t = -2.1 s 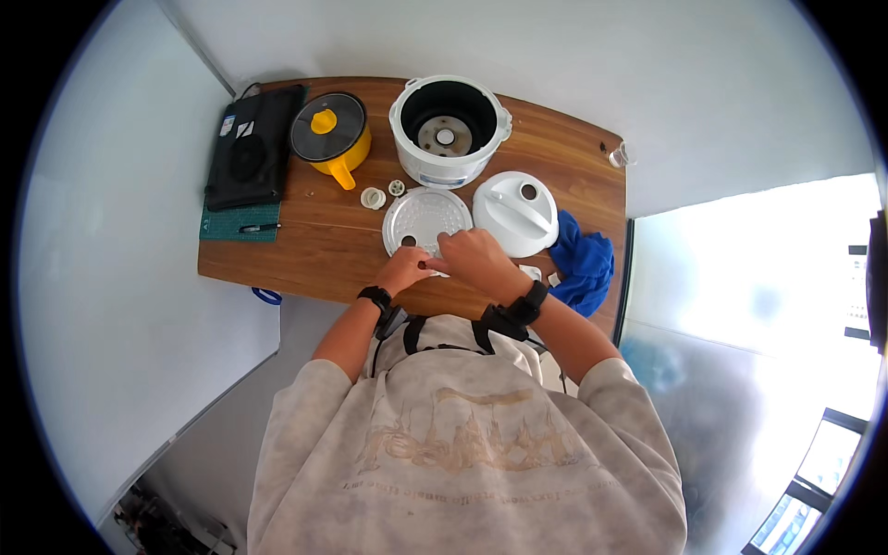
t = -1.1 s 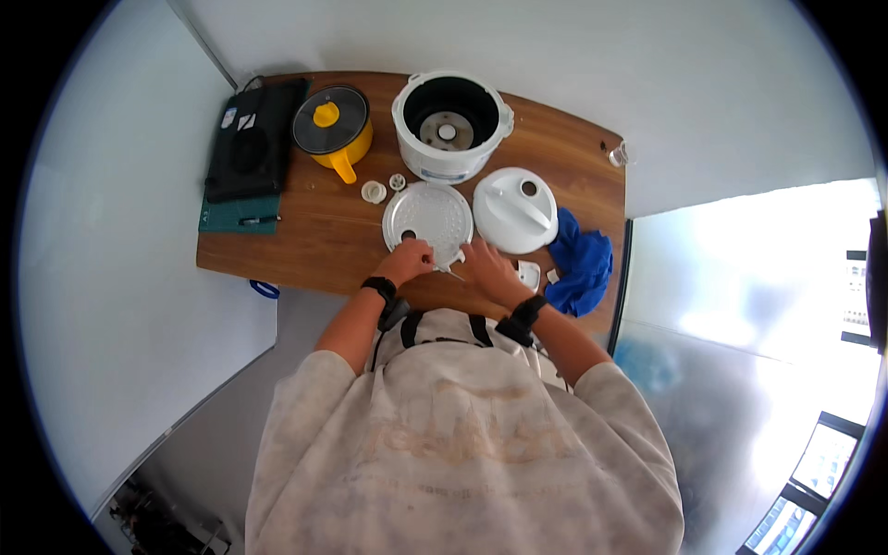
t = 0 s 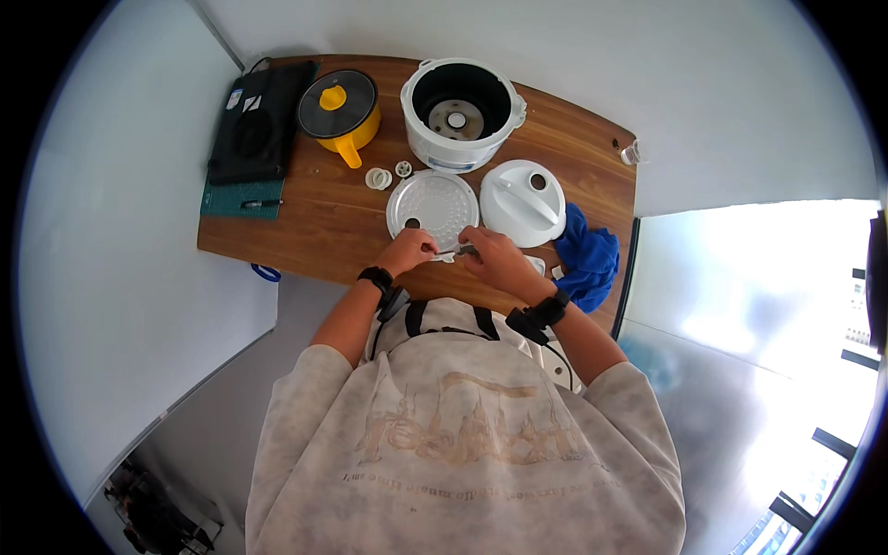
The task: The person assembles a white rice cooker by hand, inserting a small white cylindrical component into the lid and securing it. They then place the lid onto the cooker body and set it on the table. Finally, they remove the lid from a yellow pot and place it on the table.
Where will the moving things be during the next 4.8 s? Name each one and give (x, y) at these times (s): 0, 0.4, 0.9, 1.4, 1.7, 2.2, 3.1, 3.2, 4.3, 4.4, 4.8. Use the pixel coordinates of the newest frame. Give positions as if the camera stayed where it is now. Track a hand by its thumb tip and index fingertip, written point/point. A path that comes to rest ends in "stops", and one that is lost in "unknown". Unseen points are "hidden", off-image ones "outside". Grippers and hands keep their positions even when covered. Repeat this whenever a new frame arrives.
small screwdriver: (457, 250) (454, 248) (453, 248) (453, 249) (453, 249) (451, 250) (446, 247) (448, 246) (434, 250) (435, 250) (447, 246)
right hand: (467, 256)/(464, 242) (469, 252)/(469, 237) (461, 250)/(463, 236) (458, 250)/(460, 236) (459, 250)/(461, 238) (457, 254)/(459, 241) (455, 254)/(458, 238) (453, 254)/(461, 237) (433, 257)/(446, 244) (440, 252)/(451, 240) (460, 253)/(458, 233)

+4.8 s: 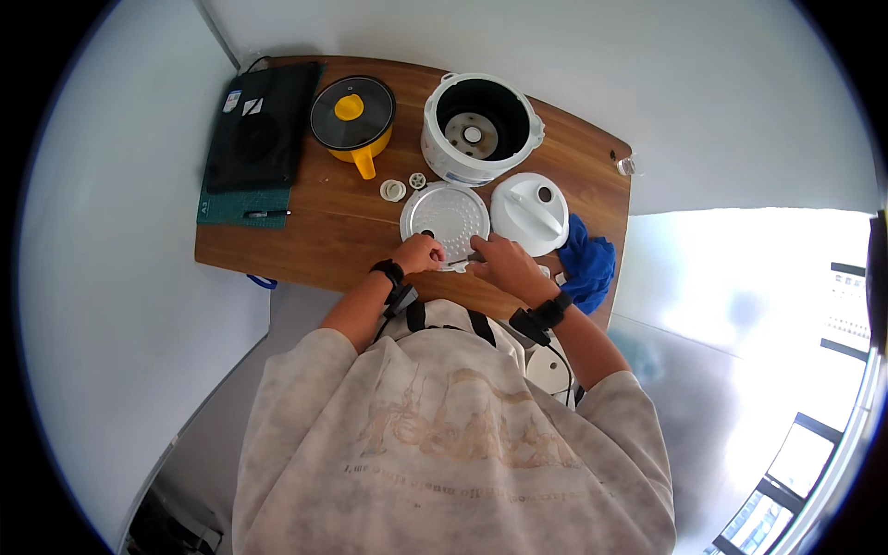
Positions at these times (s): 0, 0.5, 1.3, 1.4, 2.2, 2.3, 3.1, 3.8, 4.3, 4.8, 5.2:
right hand: (479, 266)/(477, 247) (474, 276)/(475, 258) (473, 276)/(472, 258) (473, 274)/(471, 257) (476, 274)/(472, 262) (475, 274)/(471, 264) (466, 268)/(470, 255) (457, 272)/(466, 261) (472, 271)/(468, 265) (477, 270)/(476, 258) (470, 272)/(471, 266)

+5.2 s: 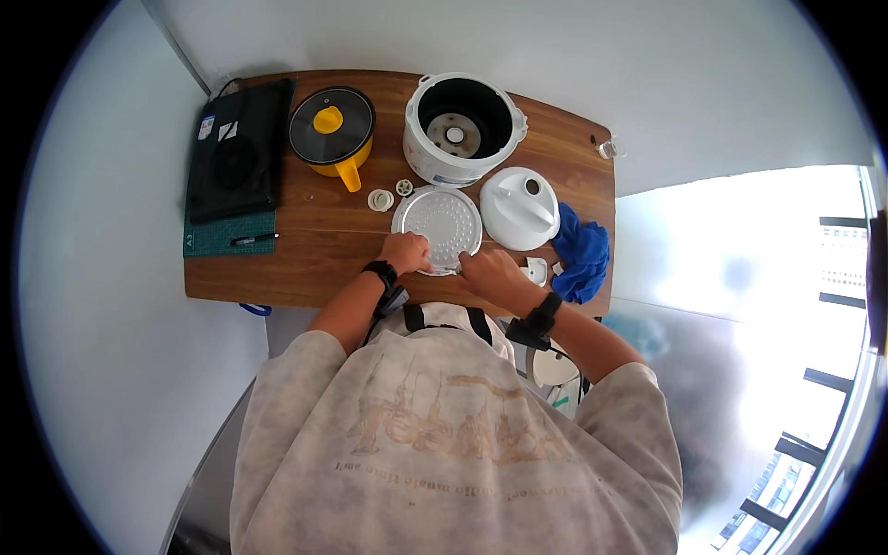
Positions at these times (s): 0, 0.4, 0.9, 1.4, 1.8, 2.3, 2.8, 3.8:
small screwdriver: (452, 268) (454, 266) (460, 265) (451, 268) (455, 267) (470, 272) (516, 274) (494, 270)
left hand: (432, 273)/(419, 259) (433, 273)/(420, 259) (432, 273)/(420, 259) (431, 273)/(421, 259) (431, 274)/(419, 260) (428, 272)/(421, 258) (407, 260)/(414, 251) (400, 262)/(407, 255)
right hand: (469, 272)/(470, 266) (472, 267)/(468, 260) (474, 268)/(478, 265) (474, 277)/(476, 278) (474, 276)/(477, 279) (490, 277)/(491, 276) (523, 292)/(530, 290) (496, 293)/(506, 291)

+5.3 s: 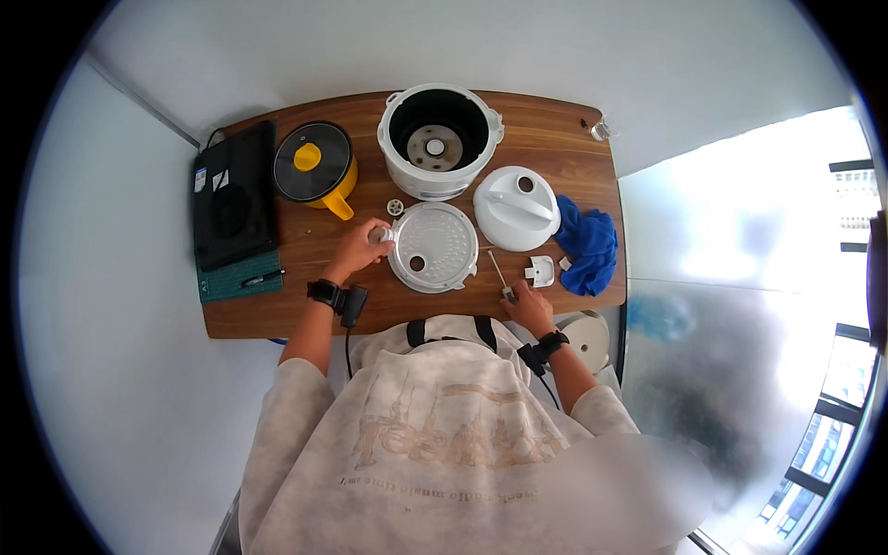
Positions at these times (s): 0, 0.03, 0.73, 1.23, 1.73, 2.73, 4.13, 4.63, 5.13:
white ribbed steam valve cap: (379, 236) (379, 235) (438, 265) (451, 266) (448, 270) (479, 273) (474, 270) stops
small white cylindrical valve insert: (395, 207) (395, 207) (395, 207) (395, 207) (395, 207) (395, 207) (447, 265) stops
left hand: (390, 243)/(385, 225) (392, 243)/(388, 227) (426, 254)/(444, 258) (423, 248)/(442, 250) (437, 265)/(442, 261) (384, 235)/(376, 215) (442, 281)/(448, 248) (449, 297)/(450, 253) (447, 285)/(449, 251)
right hand: (504, 300)/(516, 289) (505, 300)/(517, 288) (439, 287)/(444, 252) (447, 286)/(455, 252) (446, 290)/(450, 257) (474, 287)/(479, 259) (472, 290)/(463, 249) (463, 294)/(470, 247) (464, 296)/(474, 246)

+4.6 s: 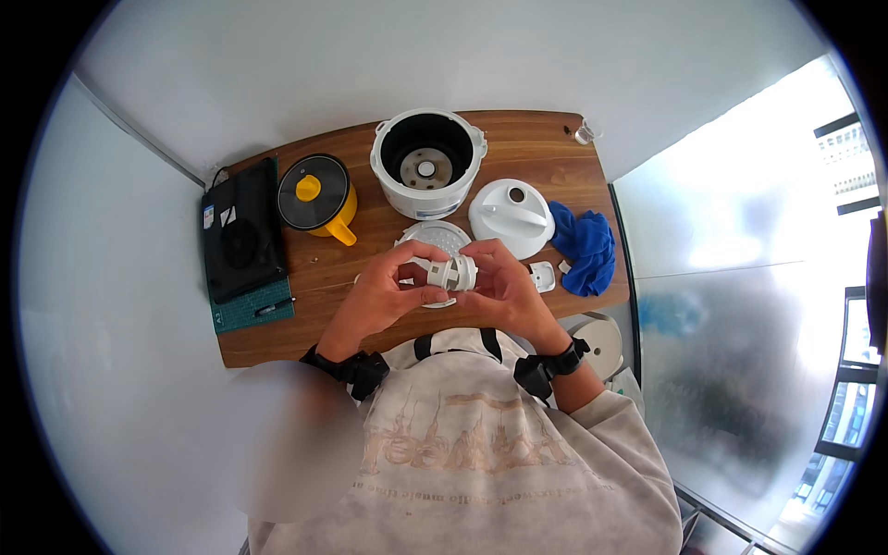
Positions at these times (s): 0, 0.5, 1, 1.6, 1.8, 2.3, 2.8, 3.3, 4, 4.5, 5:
white ribbed steam valve cap: (465, 273) (465, 272) (464, 278) (468, 276) (470, 277) (473, 278) (475, 281) stops
small white cylindrical valve insert: (440, 273) (444, 272) (447, 279) (447, 280) (449, 281) (451, 284) stops
left hand: (446, 301)/(444, 261) (443, 290)/(443, 259) (446, 301)/(445, 263) (444, 301)/(447, 269) (445, 302)/(448, 272) (448, 304)/(453, 280) (448, 306)/(456, 278) (448, 308)/(452, 274) (451, 308)/(454, 274) (456, 314)/(460, 277) (450, 311)/(453, 276)
right hand: (460, 298)/(463, 254) (461, 299)/(465, 252) (460, 302)/(466, 256) (461, 299)/(470, 256) (462, 299)/(473, 257) (465, 301)/(476, 263) (464, 306)/(479, 267) (462, 308)/(476, 265) (463, 307)/(473, 271) (472, 287)/(477, 288) (468, 306)/(465, 272)

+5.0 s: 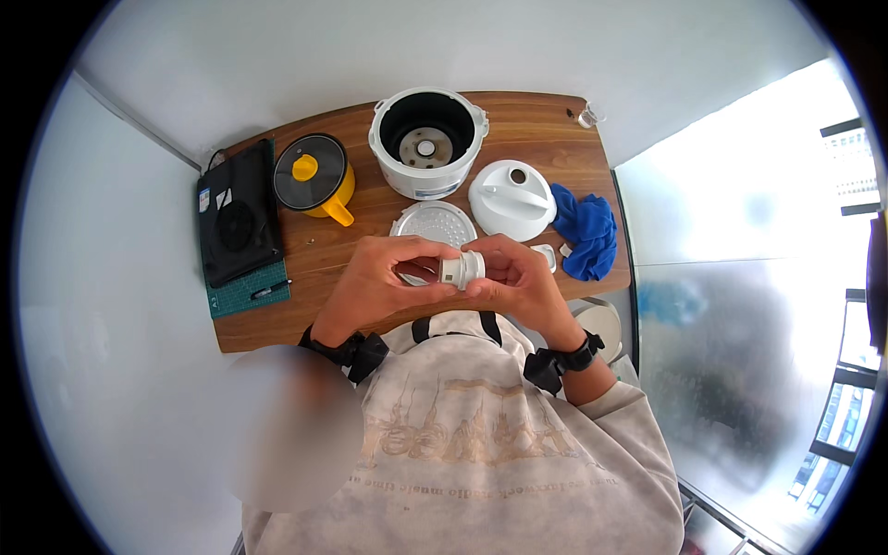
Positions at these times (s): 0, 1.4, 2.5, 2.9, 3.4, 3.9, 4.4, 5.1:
white ribbed steam valve cap: (473, 268) (449, 261) (426, 256) (437, 265) (434, 265) (441, 269) stops
small white cylindrical valve insert: (451, 271) (443, 252) (475, 261) (466, 259) (465, 265) stops
left hand: (449, 291)/(452, 255) (438, 280)/(451, 226) (430, 272)/(441, 234) (442, 296)/(446, 238) (442, 299)/(444, 240) (446, 304)/(447, 246) stops
right hand: (468, 286)/(465, 252) (472, 252)/(464, 239) (472, 275)/(477, 242) (467, 269)/(472, 243) (463, 285)/(472, 252) (459, 290)/(477, 264) (458, 292)/(475, 262) (466, 294)/(475, 247)

